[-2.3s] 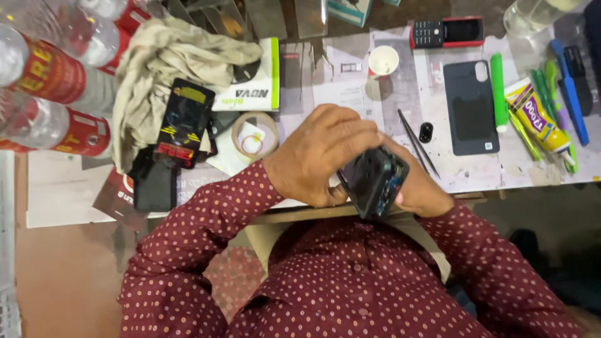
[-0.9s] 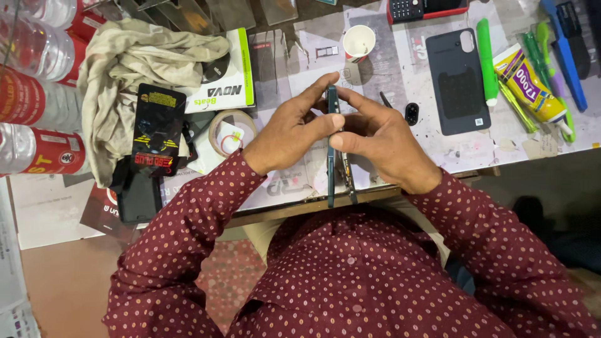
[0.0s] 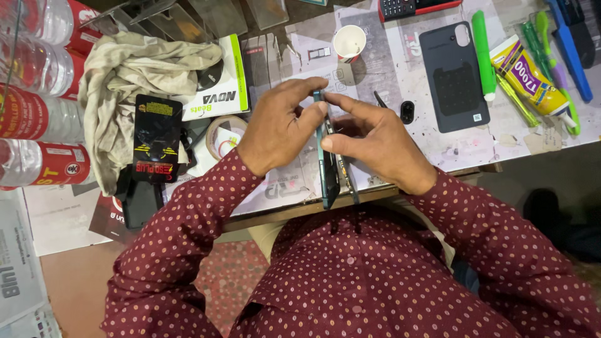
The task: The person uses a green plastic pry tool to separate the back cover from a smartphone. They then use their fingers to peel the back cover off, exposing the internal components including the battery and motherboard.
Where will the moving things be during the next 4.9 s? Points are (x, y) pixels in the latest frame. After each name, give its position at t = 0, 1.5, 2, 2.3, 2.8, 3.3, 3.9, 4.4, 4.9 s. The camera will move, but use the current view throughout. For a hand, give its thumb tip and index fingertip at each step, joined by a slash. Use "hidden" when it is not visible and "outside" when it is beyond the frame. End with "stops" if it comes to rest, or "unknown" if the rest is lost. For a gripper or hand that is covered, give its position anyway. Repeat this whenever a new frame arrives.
smartphone body with exposed battery and boards: (341, 161) (337, 126) (339, 131) (340, 132) (342, 135) (343, 132) (340, 130) (359, 122) (369, 126)
black plastic phone midframe: (325, 152) (325, 138) (326, 138) (328, 140) (331, 143) (333, 142) (321, 142) (313, 137) (266, 130)
left hand: (320, 107)/(322, 81) (299, 88)/(306, 73) (296, 87)/(303, 80) (297, 84)/(303, 84) (303, 82)/(306, 87) (302, 81)/(305, 87) (299, 88)/(302, 94) (288, 86)/(293, 91) (257, 78)/(264, 80)
right hand: (328, 145)/(325, 97) (311, 129)/(321, 80) (312, 131)/(323, 85) (314, 133)/(325, 88) (319, 132)/(324, 92) (325, 127)/(329, 89) (322, 124)/(322, 88) (349, 100)/(339, 102) (378, 103)/(343, 102)

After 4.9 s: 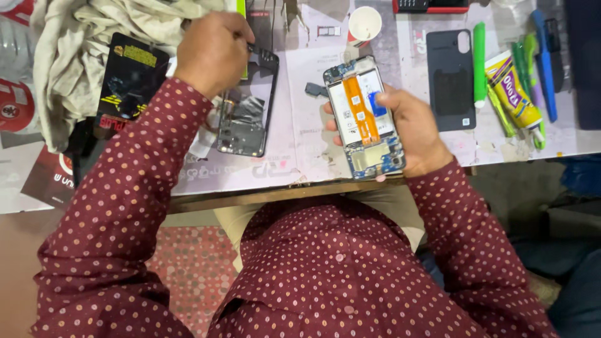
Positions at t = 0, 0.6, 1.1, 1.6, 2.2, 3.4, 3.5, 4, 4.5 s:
smartphone body with exposed battery and boards: (363, 117) (333, 84) (260, 82) (307, 114) (319, 138) (327, 146) (328, 146) (331, 146) (333, 146)
black plastic phone midframe: (248, 101) (251, 88) stops
small black speaker module: (316, 90) (315, 85) (315, 82) (343, 97) (380, 118) (361, 116) (362, 117) (363, 113) (364, 112)
left hand: (241, 38)/(250, 42) (319, 88)/(322, 84) (244, 85)/(251, 75) (295, 112)/(305, 99) (310, 136)/(316, 128) (313, 152)/(325, 129) (314, 153)/(328, 129) (318, 153)/(333, 127) (319, 155)/(334, 129)
right hand: (379, 94)/(339, 85) (349, 75)/(335, 57) (323, 93)/(323, 72) (353, 89)/(346, 67) (381, 129)/(378, 103) (378, 124)/(381, 117) (377, 123)/(381, 117) (373, 120)/(375, 114) (372, 122)/(377, 117)

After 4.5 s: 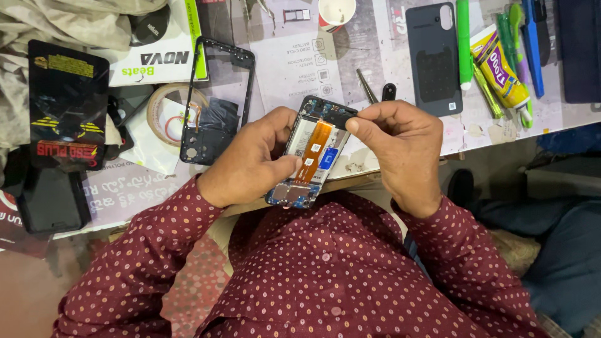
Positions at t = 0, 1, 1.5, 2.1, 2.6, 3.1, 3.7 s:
smartphone body with exposed battery and boards: (313, 152) (315, 147) (328, 150) (327, 154) (322, 153) (327, 148) (317, 145)
small black speaker module: (343, 117) (350, 120) (359, 133) (360, 134) (359, 133) (364, 124) (358, 124)
left hand: (298, 162)/(312, 133) (319, 142)/(318, 122) (340, 131)/(333, 114) (344, 137)/(337, 122) (341, 132)/(332, 127) (338, 139)/(332, 95) (343, 121)/(339, 79)
right hand: (352, 125)/(357, 119) (355, 131)/(357, 110) (355, 150)/(366, 116) (357, 144)/(359, 125) (358, 151)/(359, 124) (372, 132)/(368, 118) (364, 134)/(361, 119)

